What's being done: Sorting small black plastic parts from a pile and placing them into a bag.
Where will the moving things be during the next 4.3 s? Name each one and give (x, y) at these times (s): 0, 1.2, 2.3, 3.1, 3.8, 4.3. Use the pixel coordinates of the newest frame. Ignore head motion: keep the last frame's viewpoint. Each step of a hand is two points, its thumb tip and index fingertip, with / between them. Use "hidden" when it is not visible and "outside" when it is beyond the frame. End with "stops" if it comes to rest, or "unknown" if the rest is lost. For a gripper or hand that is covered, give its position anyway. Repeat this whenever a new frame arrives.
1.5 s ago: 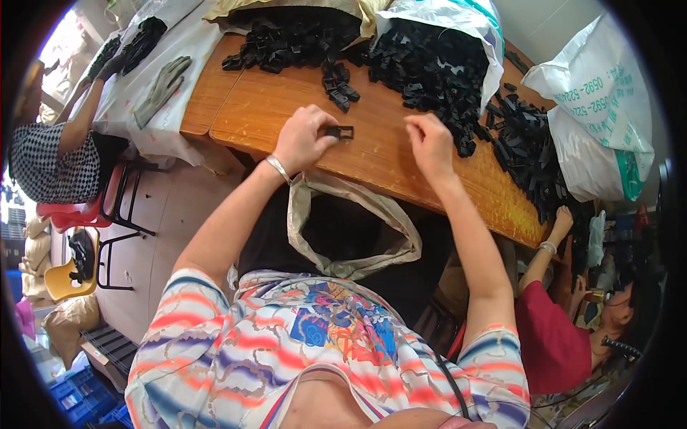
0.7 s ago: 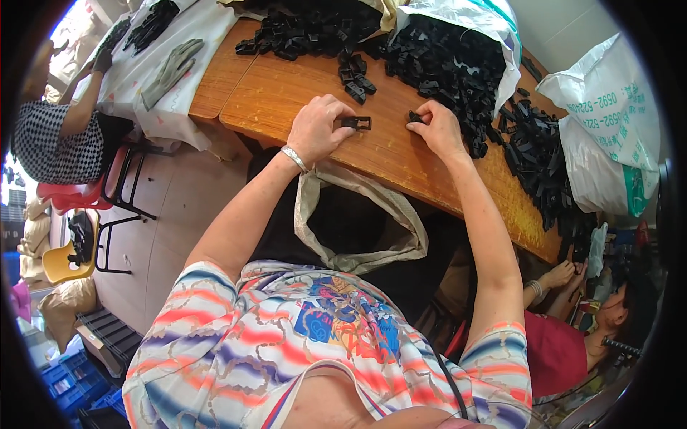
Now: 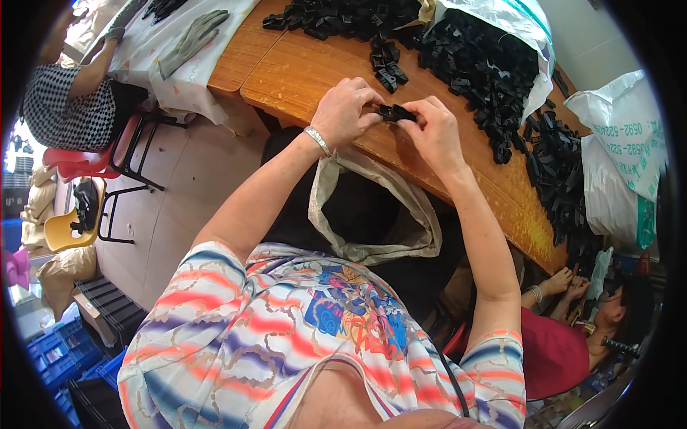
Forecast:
black plastic insert: hidden hidden (429, 116) (385, 113) hidden hidden
left hand: (377, 116)/(377, 105) (384, 93)/(385, 94) (370, 115)/(372, 97) (373, 115)/(375, 103) (363, 59)/(378, 56) (369, 70)/(377, 57)
right hand: (403, 122)/(406, 109) (433, 156)/(432, 149) (431, 120)/(434, 106) (393, 119)/(392, 107) (370, 213)/(373, 200) (476, 119)/(474, 112)

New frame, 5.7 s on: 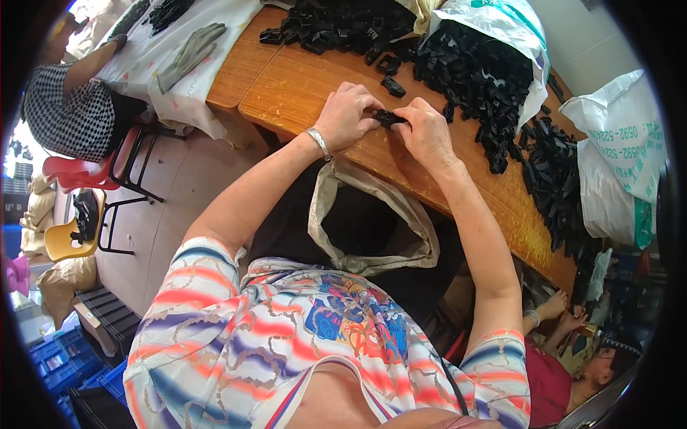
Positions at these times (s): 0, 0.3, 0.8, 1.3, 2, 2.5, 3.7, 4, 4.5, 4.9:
black plastic buckle frame: (393, 87) (393, 87) (394, 87) (393, 107) (387, 111) (380, 110) hidden hidden hidden hidden
black plastic insert: (448, 112) (448, 112) (448, 112) (446, 113) (431, 121) (395, 112) hidden hidden hidden hidden
black plastic buckle frame: hidden hidden hidden hidden hidden hidden (390, 60) (398, 75) (399, 94) (394, 110)
black plastic insert: hidden hidden hidden hidden hidden hidden hidden hidden (431, 87) (417, 104)
left hand: (376, 121)/(378, 110) (373, 120)/(376, 108) (387, 89)/(396, 76) (384, 112)/(383, 101) (375, 113)/(374, 98) (375, 117)/(375, 103) (391, 70)/(387, 54) (392, 78)/(389, 66) (387, 92)/(392, 88) (385, 115)/(385, 102)
right hand: (396, 122)/(395, 114) (394, 130)/(394, 123) (372, 221)/(375, 208) (458, 116)/(444, 105) (427, 127)/(435, 119) (393, 116)/(392, 103) (360, 226)/(361, 209) (411, 154)/(410, 150) (434, 94)/(436, 83) (416, 109)/(421, 99)

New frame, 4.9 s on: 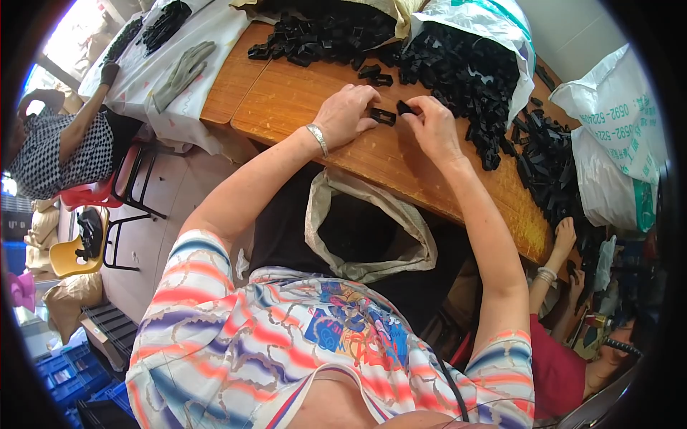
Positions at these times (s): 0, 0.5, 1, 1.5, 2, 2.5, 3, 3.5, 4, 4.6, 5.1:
black plastic buckle frame: (382, 116) (375, 114) (381, 145) hidden hidden hidden hidden hidden hidden hidden hidden
black plastic insert: (405, 108) (388, 113) hidden hidden hidden hidden hidden hidden hidden hidden hidden
black plastic buckle frame: (380, 79) (380, 79) (380, 79) (383, 94) (387, 132) (383, 129) (377, 126) hidden hidden hidden hidden
black plastic insert: hidden hidden hidden hidden (426, 99) (395, 127) hidden hidden hidden hidden hidden
black plastic buckle frame: hidden hidden hidden hidden (369, 70) (369, 70) (369, 70) (374, 67) (375, 118) (369, 114) (364, 113)
black plastic insert: hidden hidden hidden hidden hidden hidden hidden hidden hidden (411, 103) (378, 112)
left hand: (373, 122)/(373, 109) (373, 123)/(372, 108) (364, 112)/(376, 108) (376, 98)/(372, 85) (369, 132)/(372, 118) (376, 134)/(376, 121) (374, 133)/(373, 121) (367, 72)/(369, 59) (374, 109)/(370, 108) (366, 121)/(366, 107) (365, 121)/(364, 108)
right hand: (404, 113)/(408, 103) (386, 117)/(386, 107) (389, 152)/(386, 136) (403, 165)/(402, 159) (429, 102)/(436, 98) (395, 134)/(396, 122) (390, 138)/(387, 121) (367, 233)/(365, 219) (403, 84)/(410, 77) (410, 109)/(413, 101) (379, 117)/(377, 106)

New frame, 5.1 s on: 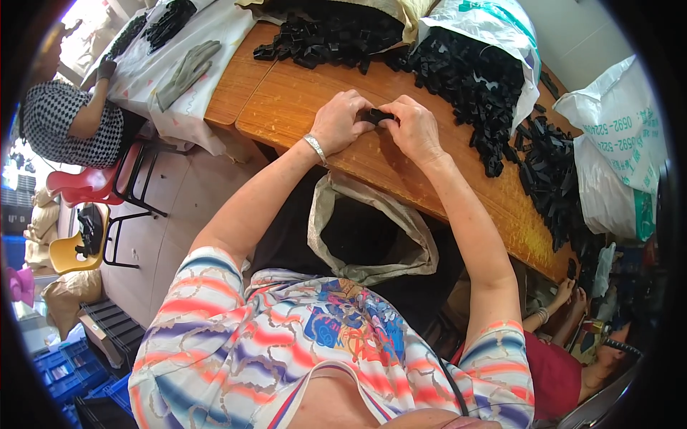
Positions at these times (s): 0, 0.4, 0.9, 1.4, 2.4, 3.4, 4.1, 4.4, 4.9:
black plastic buckle frame: hidden hidden hidden hidden (390, 142) (381, 135) (379, 138) (374, 192) hidden
black plastic insert: hidden hidden hidden hidden (462, 165) (425, 153) hidden hidden hidden
black plastic buckle frame: hidden hidden hidden hidden (395, 106) (395, 106) (395, 106) (395, 106) (397, 122)
handful of black plastic buckle frames: hidden hidden (356, 63) (383, 97) (378, 92) stops
left hand: (369, 124)/(369, 110) (368, 121)/(367, 108) (356, 78)/(361, 57) (376, 104)/(385, 87) (381, 155)/(380, 148) (373, 142)/(374, 128) (377, 145)/(376, 131) (379, 118)/(385, 109) (392, 118)/(389, 116)
right hand: (384, 120)/(382, 109) (379, 126)/(372, 107) (373, 222)/(371, 205) (373, 232)/(372, 222) (462, 170)/(466, 157) (422, 162)/(426, 149) (389, 150)/(388, 131) (382, 203)/(385, 186) (465, 167)/(467, 159)

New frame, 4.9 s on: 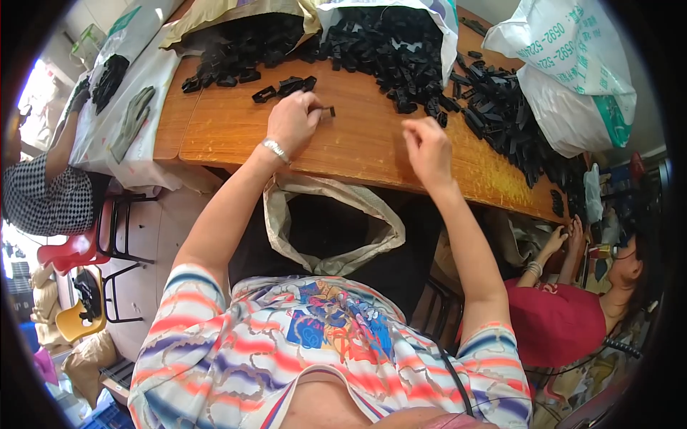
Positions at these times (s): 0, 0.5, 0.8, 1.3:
black plastic buckle frame: (324, 110) (327, 133) stops
black plastic insert: hidden (404, 98) (389, 118) (391, 133)
left hand: (319, 108)/(317, 108) (325, 142)/(319, 128) (321, 142)/(319, 126) (318, 143)/(319, 126)
right hand: (405, 132)/(405, 124) (400, 101)/(407, 93) (385, 123)/(388, 108) (392, 139)/(400, 127)

